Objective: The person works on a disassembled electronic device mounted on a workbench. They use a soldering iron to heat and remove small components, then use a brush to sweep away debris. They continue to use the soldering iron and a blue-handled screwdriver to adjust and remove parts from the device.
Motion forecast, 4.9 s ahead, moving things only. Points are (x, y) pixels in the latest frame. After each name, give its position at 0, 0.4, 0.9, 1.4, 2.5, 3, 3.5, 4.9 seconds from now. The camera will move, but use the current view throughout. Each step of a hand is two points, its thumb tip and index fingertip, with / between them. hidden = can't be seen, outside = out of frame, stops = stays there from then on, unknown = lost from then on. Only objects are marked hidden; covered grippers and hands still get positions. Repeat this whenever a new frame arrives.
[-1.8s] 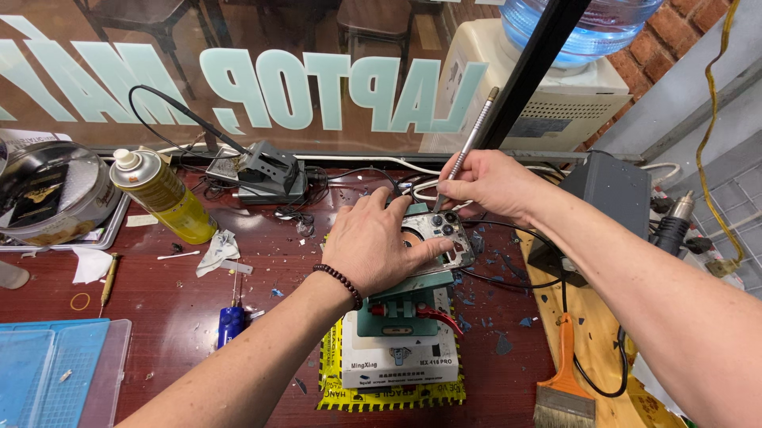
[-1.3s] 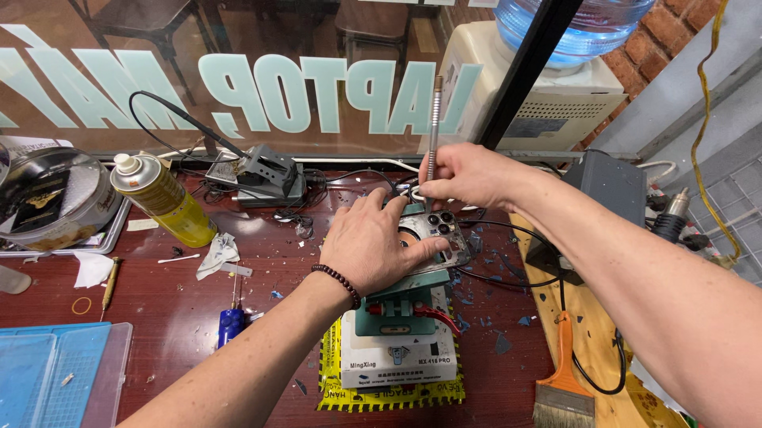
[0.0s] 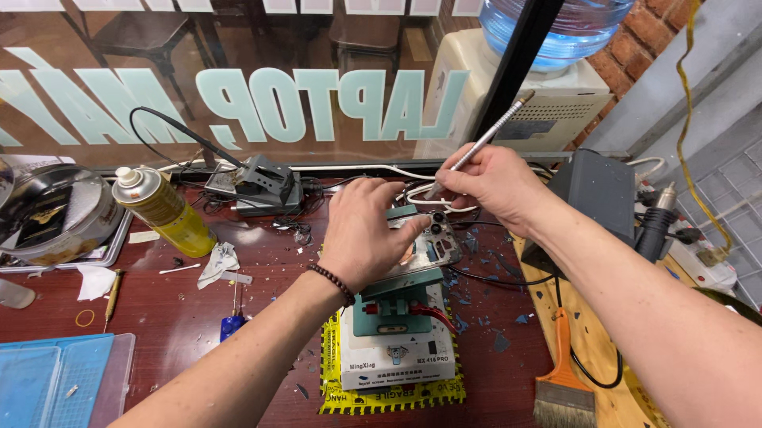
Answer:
silver metal pen-shaped tool: (479, 145) (497, 165) (494, 184) (504, 188) (487, 165) (484, 165) (482, 170) (491, 180)
left hand: (430, 222)/(404, 186) (430, 182)/(424, 192) (433, 208)/(425, 204) (424, 199)/(423, 205) (418, 212)/(425, 206) stops
right hand: (441, 175)/(440, 174) (467, 165)/(461, 170) (456, 197)/(458, 200) (454, 199)/(457, 202) (450, 188)/(449, 187) (447, 188)/(445, 186) (449, 191)/(447, 190) (448, 198)/(448, 195)

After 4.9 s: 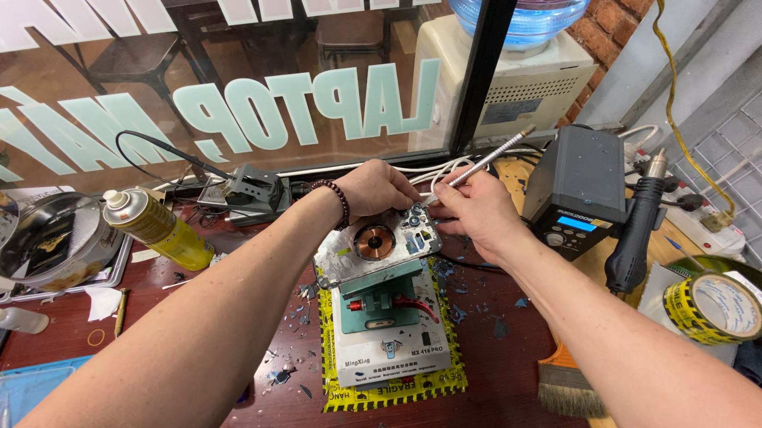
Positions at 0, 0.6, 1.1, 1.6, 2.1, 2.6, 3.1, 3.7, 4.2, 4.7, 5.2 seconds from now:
silver metal pen-shaped tool: (479, 166) (479, 177) (470, 174) (470, 183) (474, 184) (477, 185) (477, 186) (490, 168) (488, 172) (501, 183) (494, 183)
left hand: (409, 208)/(417, 201) (405, 207)/(413, 202) (398, 212)/(410, 205) (390, 214)/(400, 208) (395, 212)/(405, 206) (413, 210)/(410, 209) (416, 208)/(413, 208) (431, 186)/(419, 206) (423, 193)/(421, 199) (427, 219)/(425, 212) (411, 177)/(413, 184)
right hand: (437, 189)/(438, 186) (441, 194)/(439, 193) (432, 192)/(432, 190) (425, 198)/(426, 195) (431, 194)/(431, 193) (436, 193)/(437, 195) (440, 195)/(439, 198) (446, 178)/(443, 181) (450, 172)/(447, 177) (464, 182)/(458, 189) (456, 186)/(453, 193)

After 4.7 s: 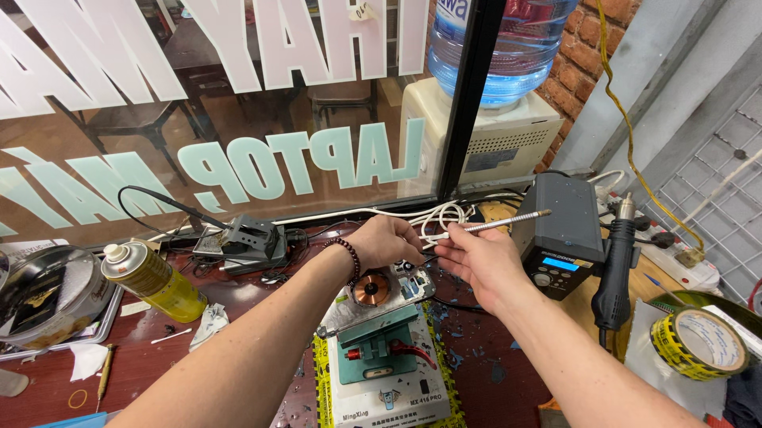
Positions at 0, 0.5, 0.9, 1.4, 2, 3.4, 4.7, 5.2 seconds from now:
silver metal pen-shaped tool: (488, 226) (481, 226) (478, 228) (471, 223) (462, 219) (466, 222) (468, 225) (481, 219)
left hand: (420, 262)/(417, 255) (402, 222)/(404, 228) (411, 230)/(403, 241) (411, 252)/(406, 249) (411, 251)/(406, 247) (411, 251)/(405, 248) (410, 251)/(406, 248) (422, 263)/(414, 255)
right hand: (453, 225)/(448, 233) (446, 230)/(443, 236) (441, 234)/(437, 237) (432, 236)/(431, 237) (432, 231)/(431, 235) (435, 232)/(431, 235) (436, 235)/(432, 237) (446, 223)/(445, 228)

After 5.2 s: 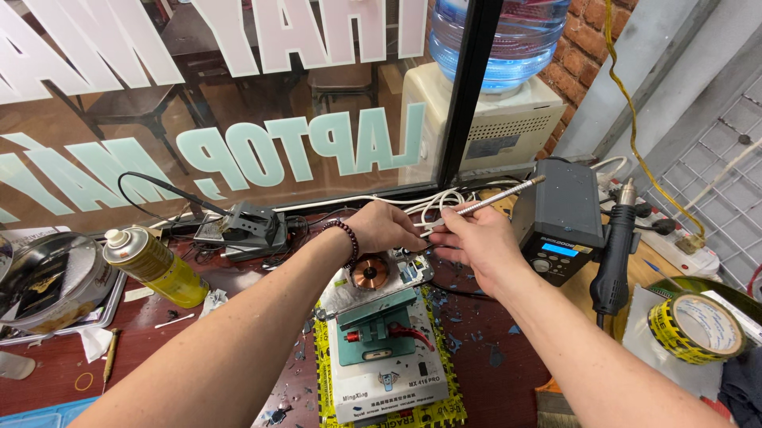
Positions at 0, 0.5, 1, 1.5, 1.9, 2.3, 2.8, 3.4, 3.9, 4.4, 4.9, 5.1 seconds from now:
silver metal pen-shaped tool: (481, 206) (485, 208) (471, 197) (477, 214) (474, 214) (462, 203) (460, 203) (456, 199) (452, 189) (459, 183) (460, 184) (457, 189)
left hand: (422, 250)/(415, 242) (418, 228)/(415, 234) (415, 212)/(410, 226) (402, 230)/(404, 220) (408, 239)/(406, 235) (407, 239)/(405, 235) (406, 238)/(404, 235) (407, 238)/(404, 235) (406, 238)/(403, 235) (408, 239)/(407, 235) stops
right hand: (446, 210)/(445, 216) (450, 210)/(448, 215) (429, 202)/(427, 206) (441, 221)/(436, 225) (436, 222)/(433, 225) (430, 219)/(429, 222) (430, 216)/(429, 219) (426, 220)/(425, 223) (420, 219)/(422, 220) (429, 212)/(429, 210) (429, 212)/(432, 211) (426, 222)/(427, 220)

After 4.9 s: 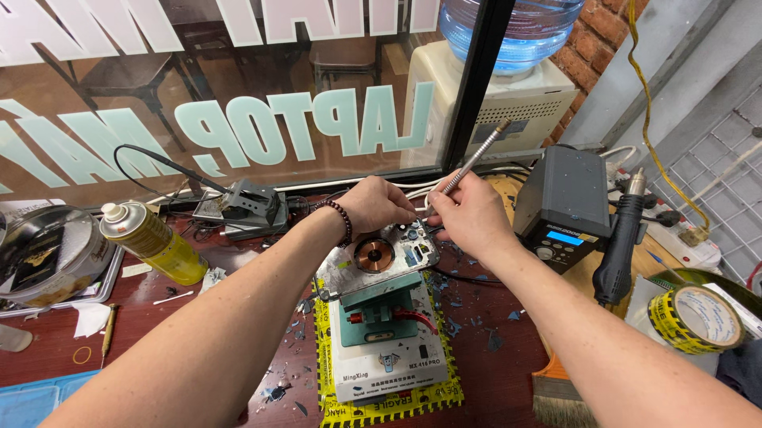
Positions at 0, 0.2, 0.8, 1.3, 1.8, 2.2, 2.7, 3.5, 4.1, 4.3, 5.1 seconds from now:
silver metal pen-shaped tool: (466, 169) (462, 174) (447, 165) (424, 165) (423, 163) (416, 165) (496, 208) (482, 256) (488, 255) (488, 254) (486, 244)
left hand: (411, 222)/(409, 217) (411, 217)/(411, 216) (407, 218)/(413, 212) (432, 302)/(398, 208) (430, 299)/(393, 211) (427, 300)/(395, 211) (430, 256)/(406, 210) (416, 233)/(407, 224) (417, 233)/(404, 223) stops
right hand: (433, 196)/(436, 195) (430, 206)/(430, 204) (421, 205)/(421, 204) (413, 209)/(416, 207) (412, 208)/(414, 208) (410, 214)/(412, 209) (449, 219)/(450, 219) (438, 245)/(431, 230) (442, 243)/(431, 230) (440, 241)/(431, 229) (436, 236)/(427, 225)

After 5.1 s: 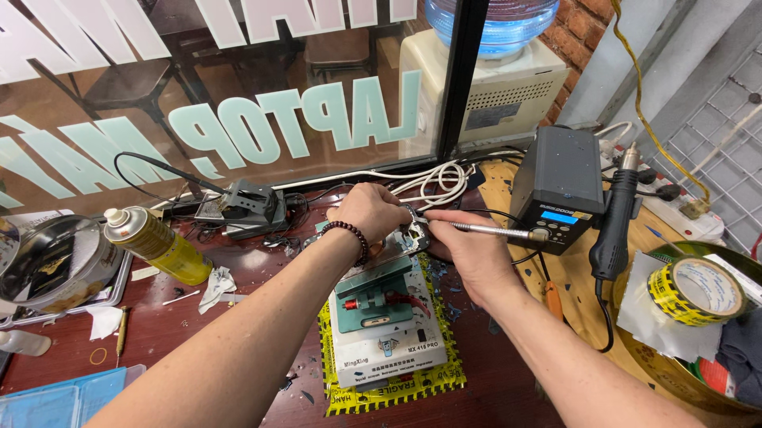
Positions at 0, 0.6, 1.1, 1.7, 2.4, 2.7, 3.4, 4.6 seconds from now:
silver metal pen-shaped tool: (483, 229) (483, 225) (479, 214) (475, 213) (476, 199) (477, 185) (419, 190) (420, 189)
left hand: (409, 222)/(398, 214) (411, 221)/(399, 212) (410, 222)/(398, 212) (409, 222)/(398, 214) (409, 222)/(398, 216) (411, 221)/(398, 214) (415, 223)/(400, 215) (408, 172)/(415, 189)
right hand: (433, 224)/(424, 214) (432, 225)/(422, 214) (433, 220)/(423, 212) (430, 220)/(422, 215) (430, 214)/(423, 212) (444, 178)/(433, 208) (422, 219)/(431, 224) (438, 209)/(430, 202)

